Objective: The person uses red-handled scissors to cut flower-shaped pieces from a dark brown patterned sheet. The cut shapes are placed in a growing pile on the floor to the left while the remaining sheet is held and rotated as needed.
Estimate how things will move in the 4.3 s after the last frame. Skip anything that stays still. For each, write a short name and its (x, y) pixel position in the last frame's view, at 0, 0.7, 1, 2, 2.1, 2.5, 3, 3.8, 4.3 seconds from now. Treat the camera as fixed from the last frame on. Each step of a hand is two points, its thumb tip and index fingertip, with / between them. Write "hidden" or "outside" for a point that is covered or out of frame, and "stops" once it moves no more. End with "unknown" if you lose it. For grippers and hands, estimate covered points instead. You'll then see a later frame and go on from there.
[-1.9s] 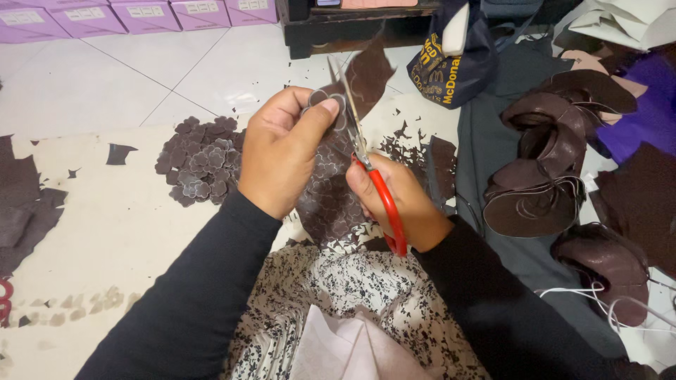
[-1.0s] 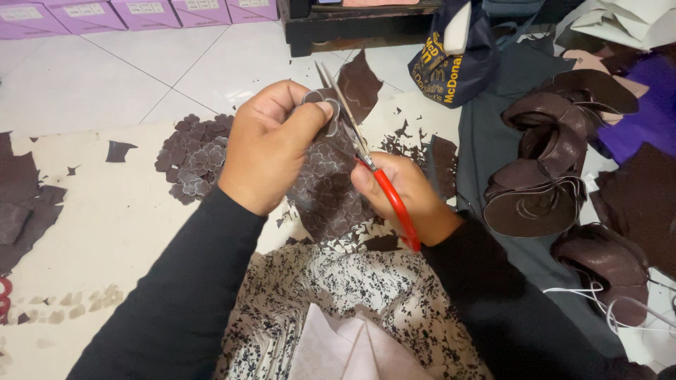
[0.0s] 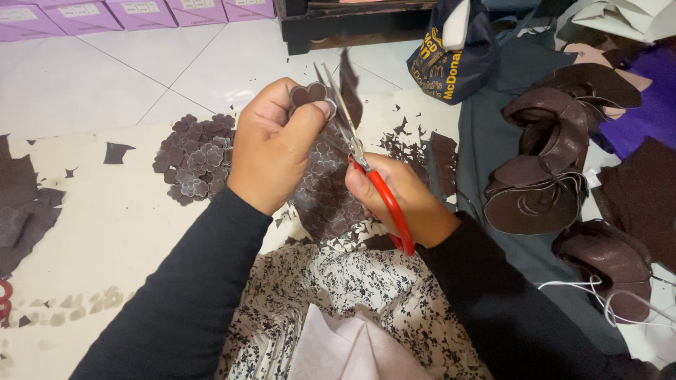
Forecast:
red-handled scissors: (364, 164) (355, 177) (356, 174) (363, 162) stops
brown flower-shaped cutout: (313, 101) (301, 114) (300, 101) (316, 100) (316, 100) (310, 112) (311, 106) (310, 109) (318, 109)
brown strip with flower outlines: (350, 90) (359, 108) (354, 109) (384, 122) (385, 119) (378, 130) stops
left hand: (324, 107)/(322, 113) (306, 116)/(294, 122) (303, 108)/(303, 113) (323, 109)/(318, 111) (324, 108)/(322, 112) (317, 116)/(319, 124) (320, 112)/(319, 112) (309, 107)/(318, 109) (321, 115)/(326, 116)
right hand: (350, 173)/(357, 194) (356, 184)/(344, 220) (345, 179)/(337, 214) (354, 163)/(344, 200) (358, 165)/(352, 201) (348, 166)/(353, 199) (351, 166)/(359, 199) (352, 167)/(368, 203) (350, 168)/(364, 198)

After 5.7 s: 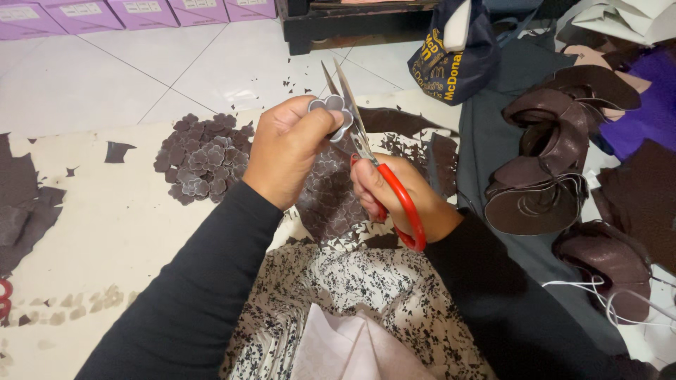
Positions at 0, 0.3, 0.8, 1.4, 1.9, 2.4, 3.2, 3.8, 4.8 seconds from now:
red-handled scissors: (372, 158) (370, 158) (370, 155) (412, 119) (420, 111) (407, 119) (382, 141) (368, 155) (371, 156)
brown strip with flower outlines: (393, 120) (393, 120) (393, 120) (368, 147) (374, 138) (349, 140) (280, 80) (297, 83) (299, 84)
left hand: (332, 116)/(342, 122) (331, 113)/(338, 126) (327, 109)/(336, 118) (317, 110)/(327, 121) (228, 98)/(194, 106) (346, 122)/(355, 135) (303, 91)/(301, 101) (330, 104)/(323, 103) (335, 105)/(326, 107)
right hand: (361, 164)/(371, 195) (357, 161)/(365, 192) (358, 161)/(367, 192) (373, 146)/(393, 142) (386, 133)/(401, 130) (369, 148)/(384, 146) (358, 154)/(364, 166) (350, 168)/(354, 175) (358, 166)/(359, 179)

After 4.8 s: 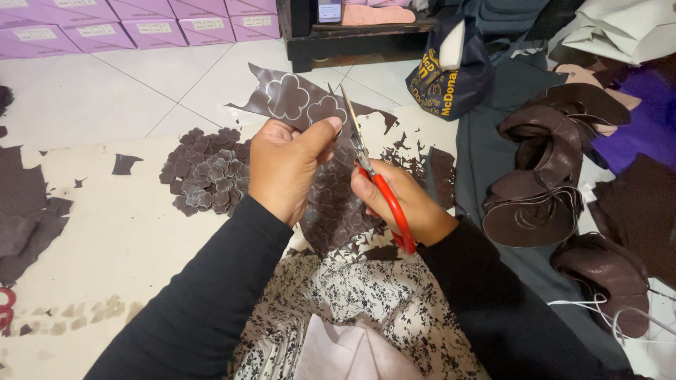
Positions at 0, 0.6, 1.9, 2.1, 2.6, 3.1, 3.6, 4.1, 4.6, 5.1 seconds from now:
brown strip with flower outlines: (301, 101) (297, 101) (292, 98) (292, 95) (292, 94) (294, 87) (308, 87) stops
left hand: (335, 121)/(326, 122) (332, 122)/(330, 127) (324, 114)/(323, 109) (328, 114)/(325, 112) (325, 112)/(318, 108) (320, 110)/(319, 99) (330, 116)/(319, 93) (321, 117)/(308, 92) (324, 120)/(310, 94) (319, 117)/(308, 98)
right hand: (356, 178)/(358, 191) (362, 185)/(358, 198) (357, 173)/(368, 198) stops

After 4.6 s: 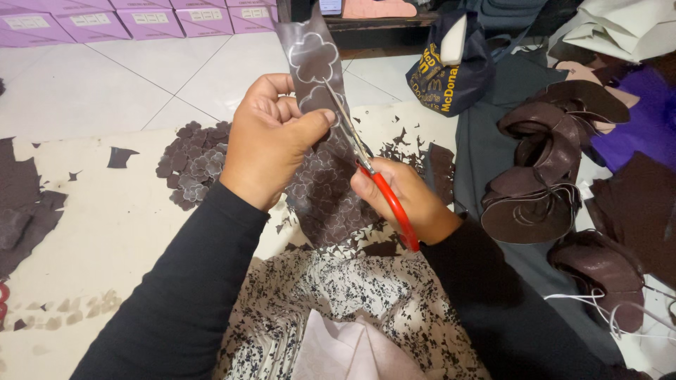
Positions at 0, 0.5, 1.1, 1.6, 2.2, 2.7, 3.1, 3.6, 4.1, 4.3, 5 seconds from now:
brown strip with flower outlines: (317, 76) (314, 78) (317, 92) (320, 100) (322, 106) (324, 111) (322, 109) (312, 101) (316, 93) (313, 88) (321, 88)
left hand: (326, 113)/(311, 87) (320, 110)/(309, 91) (339, 115)/(333, 100) (342, 120)/(331, 99) (347, 122)/(344, 116) (349, 118)/(351, 122) (348, 118)/(349, 124) (335, 115)/(331, 113) (334, 112)/(329, 90) (331, 110)/(327, 87) (334, 115)/(331, 102)
right hand: (356, 179)/(367, 196) (356, 175)/(370, 198) (366, 165)/(370, 197) (371, 174)/(358, 194) (368, 166)/(361, 191) (371, 165)/(360, 188) (367, 163)/(363, 191) (362, 167)/(368, 195) (360, 173)/(368, 197) (361, 170)/(367, 195) (355, 178)/(359, 193)

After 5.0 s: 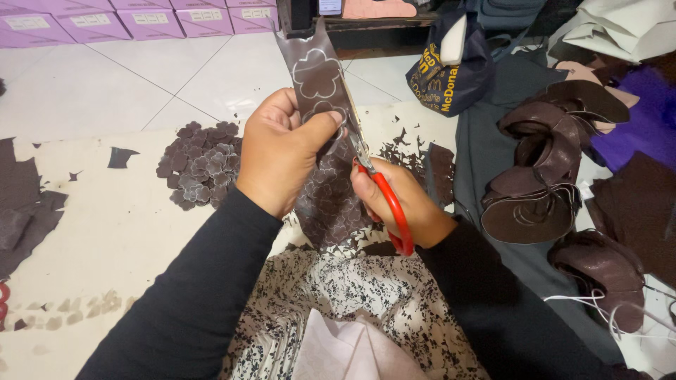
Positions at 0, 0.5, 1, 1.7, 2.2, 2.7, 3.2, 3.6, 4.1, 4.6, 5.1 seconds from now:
brown strip with flower outlines: (321, 88) (323, 91) (325, 83) (328, 83) (331, 78) (342, 81) (338, 81) (339, 85) (346, 94) (347, 93) (341, 86)
left hand: (334, 115)/(331, 102) (336, 117)/(334, 107) (331, 112)/(321, 97) (331, 112)/(319, 94) (332, 112)/(328, 113) (343, 115)/(338, 117) (331, 117)/(328, 116) (324, 117)/(325, 117) (327, 121)/(329, 129) (327, 119)/(328, 118) (337, 118)/(334, 119)
right hand: (355, 178)/(359, 193) (354, 173)/(365, 192) (357, 174)/(374, 196) (356, 175)/(369, 197) (351, 181)/(351, 191) (356, 169)/(363, 184) (357, 175)/(368, 193) (355, 178)/(373, 198) (357, 184)/(364, 199) (359, 178)/(364, 196) (362, 172)/(369, 192)

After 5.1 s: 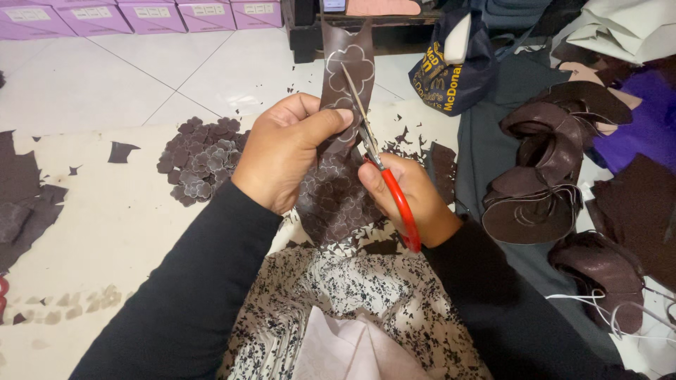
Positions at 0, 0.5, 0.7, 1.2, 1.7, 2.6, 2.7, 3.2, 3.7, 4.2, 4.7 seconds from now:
brown strip with flower outlines: (346, 83) (346, 80) (350, 88) (348, 91) (361, 83) (357, 104) (355, 108) (351, 105) (353, 112) (341, 124) (345, 127)
left hand: (342, 115)/(338, 116) (339, 110)/(342, 110) (338, 115)/(341, 120) (330, 116)/(333, 123) (345, 117)/(342, 108) (337, 106)/(344, 114) (335, 108)/(341, 115) (338, 105)/(346, 108) (338, 112)/(341, 116) (324, 118)/(327, 126) (331, 122)/(331, 132)

